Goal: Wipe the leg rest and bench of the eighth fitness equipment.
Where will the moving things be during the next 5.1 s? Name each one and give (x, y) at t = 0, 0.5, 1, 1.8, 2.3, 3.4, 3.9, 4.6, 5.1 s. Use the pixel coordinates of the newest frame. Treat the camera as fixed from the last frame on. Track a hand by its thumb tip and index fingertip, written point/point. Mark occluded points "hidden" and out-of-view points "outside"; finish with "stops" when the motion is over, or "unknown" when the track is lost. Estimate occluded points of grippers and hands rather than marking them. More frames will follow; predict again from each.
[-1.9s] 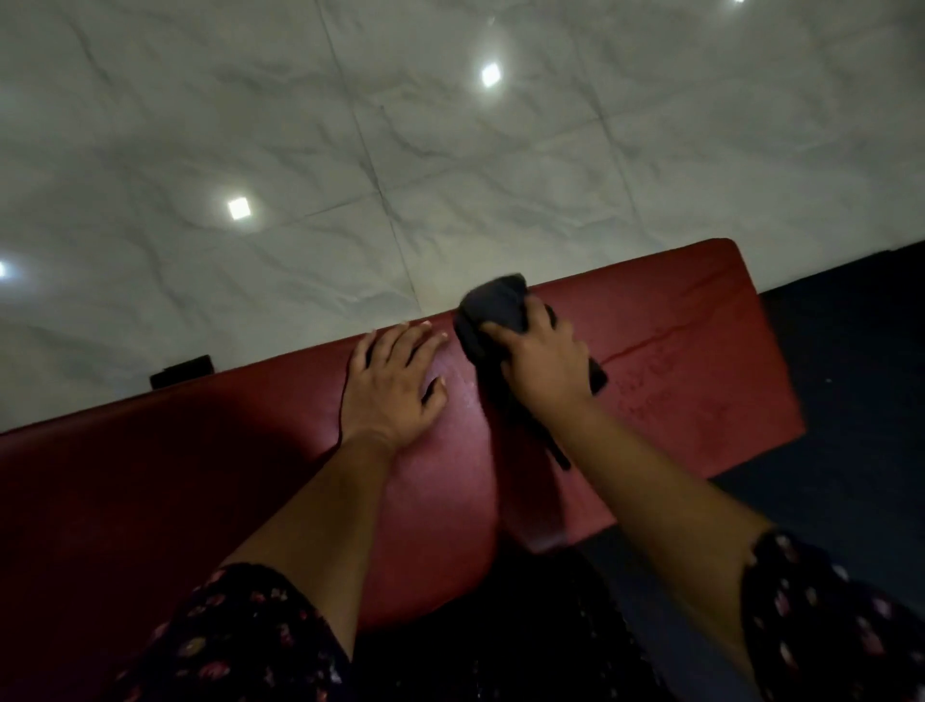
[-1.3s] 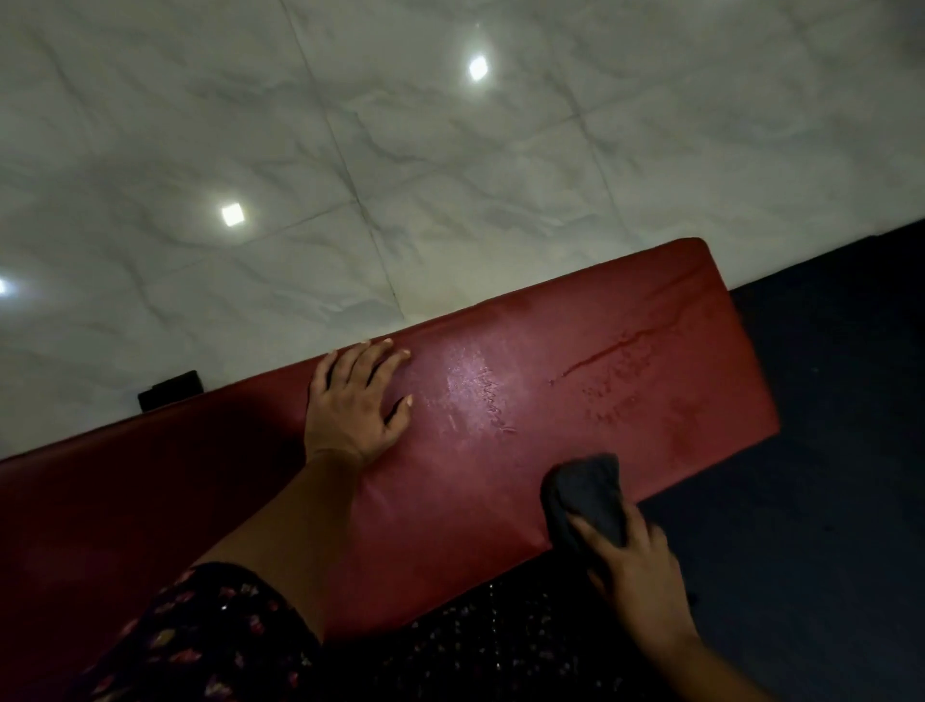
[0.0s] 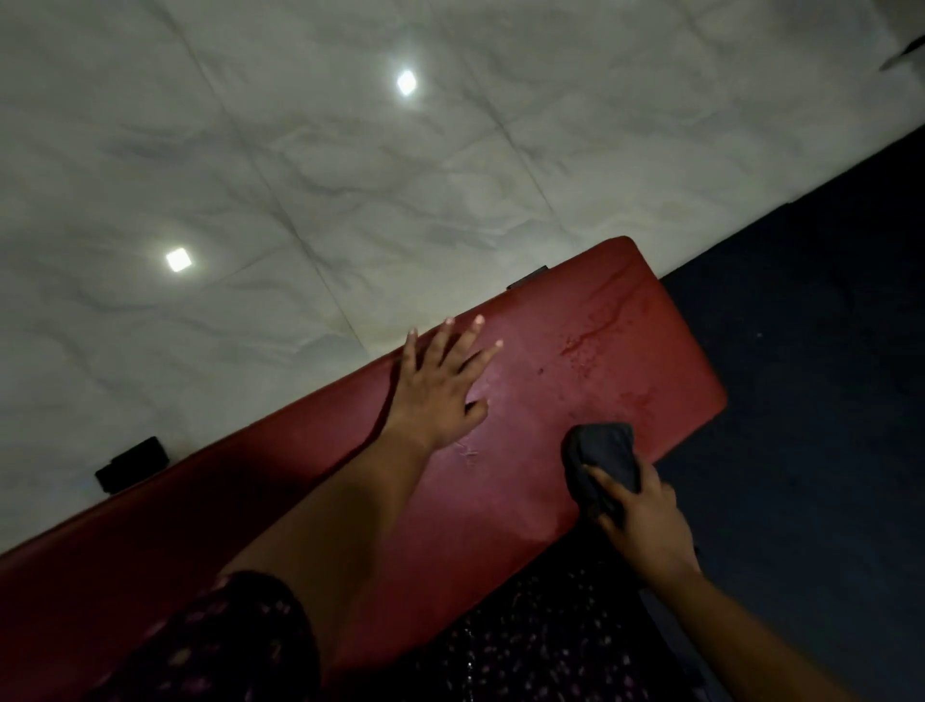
dark grey towel with yellow trim: (600, 463) (526, 310) (586, 398) (552, 300) (657, 416) (669, 354) (637, 292) (710, 389) (678, 287)
left hand: (490, 396)/(495, 339) (512, 411)/(506, 342) (509, 422)/(506, 344) (508, 424)/(507, 345) (504, 407)/(499, 354) (563, 383)/(560, 294) (565, 371)/(559, 309) (563, 372)/(556, 308) (597, 321)/(596, 271)
right hand: (600, 514)/(589, 465) (529, 336)/(514, 302) (587, 458)/(581, 413) (553, 319)/(540, 288) (661, 468)/(645, 424) (675, 412)/(662, 370) (643, 327)/(629, 294) (710, 424)/(706, 389) (670, 271)/(668, 259)

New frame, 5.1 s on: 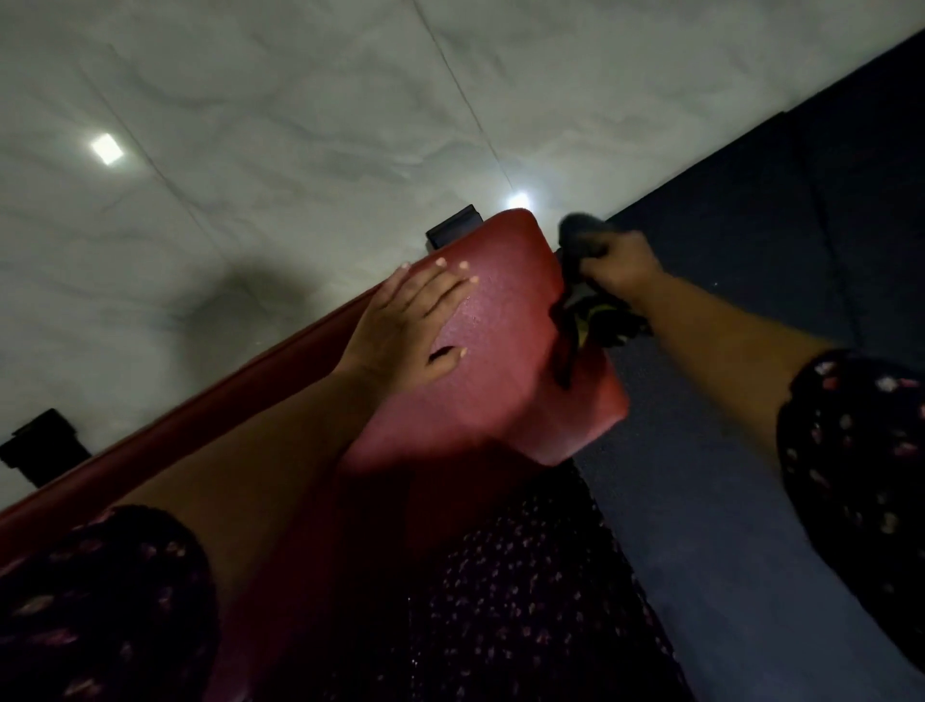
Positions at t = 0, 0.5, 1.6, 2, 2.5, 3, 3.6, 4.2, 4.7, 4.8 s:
dark grey towel with yellow trim: (587, 275) (613, 335) (622, 431) (559, 480) (474, 539) (434, 563) (387, 613) (400, 588) (429, 561) (371, 617)
left hand: (462, 343)/(464, 274) (464, 359)/(483, 283) (407, 438)/(430, 405) (377, 493)/(397, 445) (354, 524)/(376, 474) (342, 529)/(362, 477) (320, 555)/(335, 497) (321, 556)/(333, 502) (312, 558)/(309, 514) (311, 558)/(310, 516)
right hand: (575, 259)/(583, 234) (598, 355)/(602, 318) (600, 431)/(626, 399) (547, 472)/(585, 445) (475, 525)/(517, 494) (431, 554)/(479, 525) (390, 593)/(438, 546) (402, 566)/(446, 522) (426, 556)/(464, 512) (375, 590)/(407, 544)

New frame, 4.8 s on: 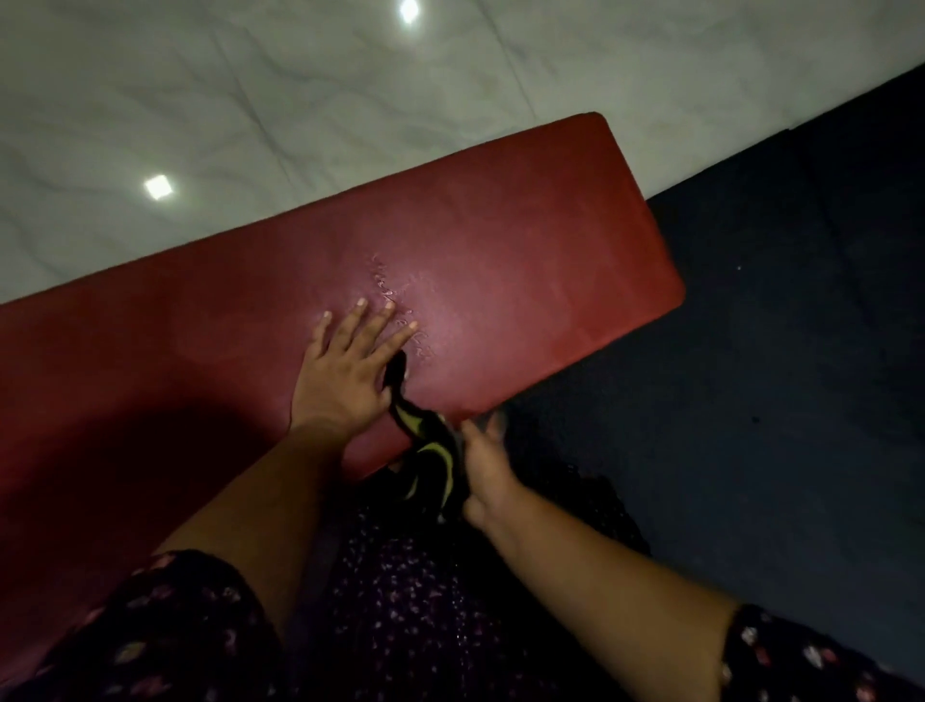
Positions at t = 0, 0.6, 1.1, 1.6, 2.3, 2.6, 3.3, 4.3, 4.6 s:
dark grey towel with yellow trim: (438, 460) (460, 456) (444, 460) (339, 523) (352, 504) (294, 546) (280, 567) (206, 608) (162, 654)
left hand: (398, 366)/(405, 319) (397, 362)/(402, 319) (287, 433)/(290, 383) (248, 460)/(263, 408) (235, 464)/(252, 416) (220, 478)/(238, 429) (192, 506)/(208, 455) outside outside
right hand: (449, 420)/(474, 402) (450, 449)/(519, 408) (412, 458)/(509, 446) (299, 542)/(382, 481) (341, 514)/(415, 464) (254, 586)/(331, 504) (267, 590)/(335, 516) (154, 640)/(244, 551) (144, 699)/(197, 595)

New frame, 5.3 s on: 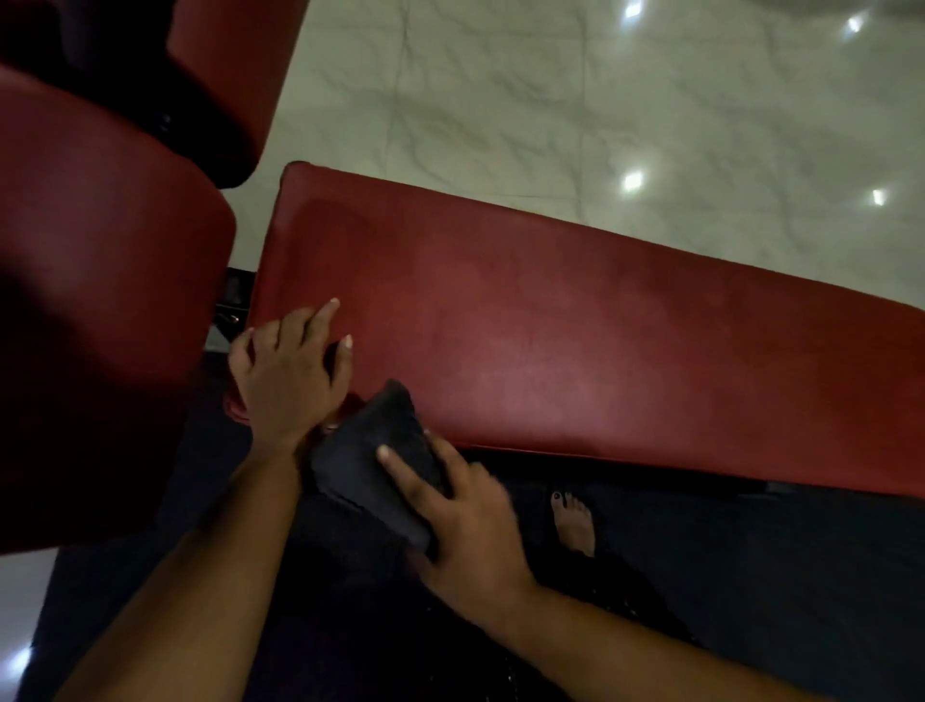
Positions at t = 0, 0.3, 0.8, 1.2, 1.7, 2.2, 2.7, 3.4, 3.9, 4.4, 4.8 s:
dark grey towel with yellow trim: (376, 463) (490, 443) (491, 436) (368, 413) (350, 254) (311, 285) (338, 175) (424, 187) (483, 199) (541, 208) (539, 206)
left hand: (338, 342)/(320, 304) (329, 342)/(304, 296) (292, 339)/(272, 290) (281, 345)/(266, 298) (390, 397)/(349, 371) (369, 392)/(319, 367) (356, 290)/(299, 261) (356, 286)/(310, 252) (392, 299)/(369, 258) (390, 303)/(368, 261) (377, 311)/(365, 266)
right hand: (413, 524)/(386, 447) (505, 481)/(460, 465) (497, 463)/(460, 465) (386, 452)/(348, 452) (391, 278)/(338, 242) (286, 262)/(238, 260) (354, 196)/(333, 134) (416, 191)/(405, 154) (481, 213)/(483, 177) (547, 236)/(541, 192) (564, 230)/(546, 194)

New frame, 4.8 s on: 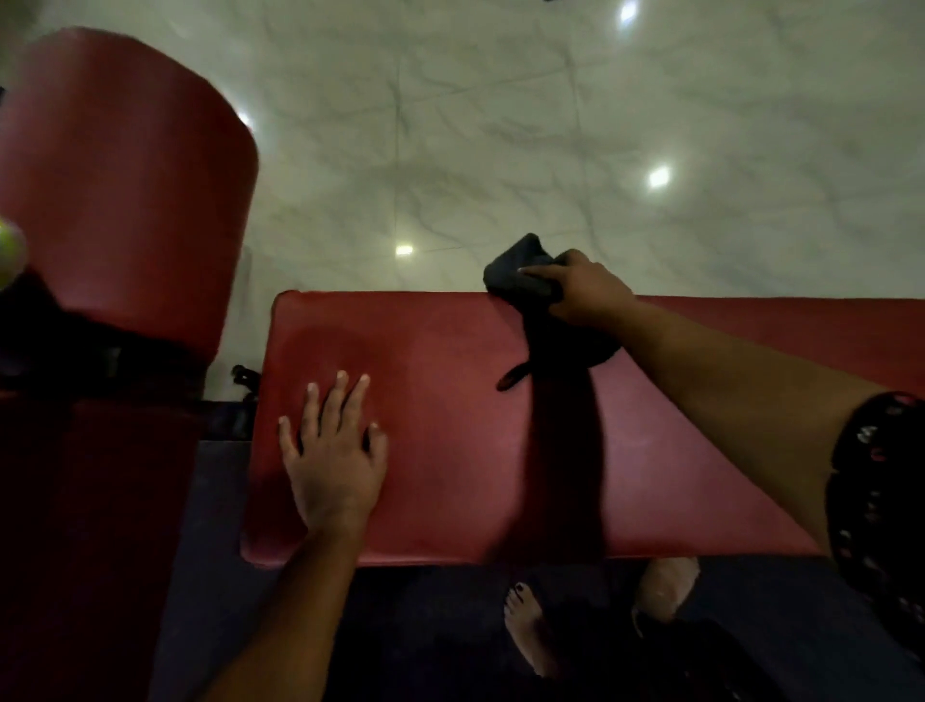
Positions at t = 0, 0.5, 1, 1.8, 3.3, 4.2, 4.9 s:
dark grey towel with yellow trim: (529, 284) (669, 287) (717, 283) (765, 290) (869, 279) outside outside
left hand: (373, 431)/(358, 384) (630, 346)/(586, 291) (634, 346)/(604, 295) (634, 348)/(602, 306) (876, 341)/(828, 282) (923, 412)/(914, 312) outside
right hand: (558, 304)/(534, 270) (682, 317)/(654, 271) (714, 324)/(700, 270) (786, 303)/(761, 276) (883, 311)/(855, 269) outside outside

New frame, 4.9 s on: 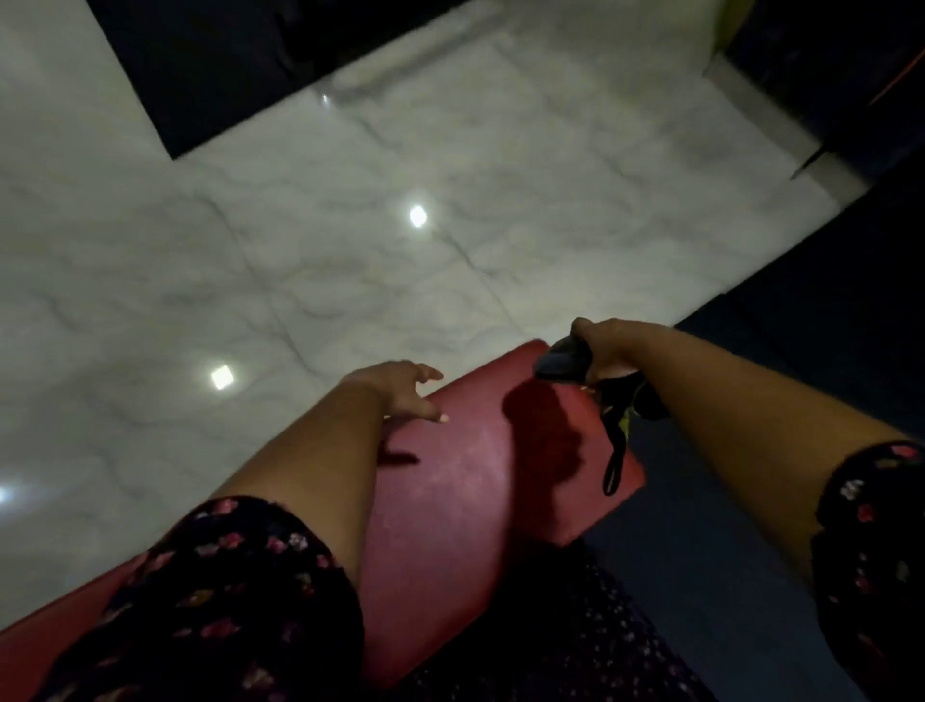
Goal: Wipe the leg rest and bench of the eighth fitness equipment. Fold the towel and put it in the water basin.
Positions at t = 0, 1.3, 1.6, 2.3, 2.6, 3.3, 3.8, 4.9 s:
dark grey towel with yellow trim: (585, 373) (906, 31) outside outside outside outside outside outside
left hand: (444, 420)/(436, 372) (272, 192)/(257, 38) (805, 2)/outside outside outside outside outside outside
right hand: (587, 385)/(582, 348) outside outside outside outside outside outside outside

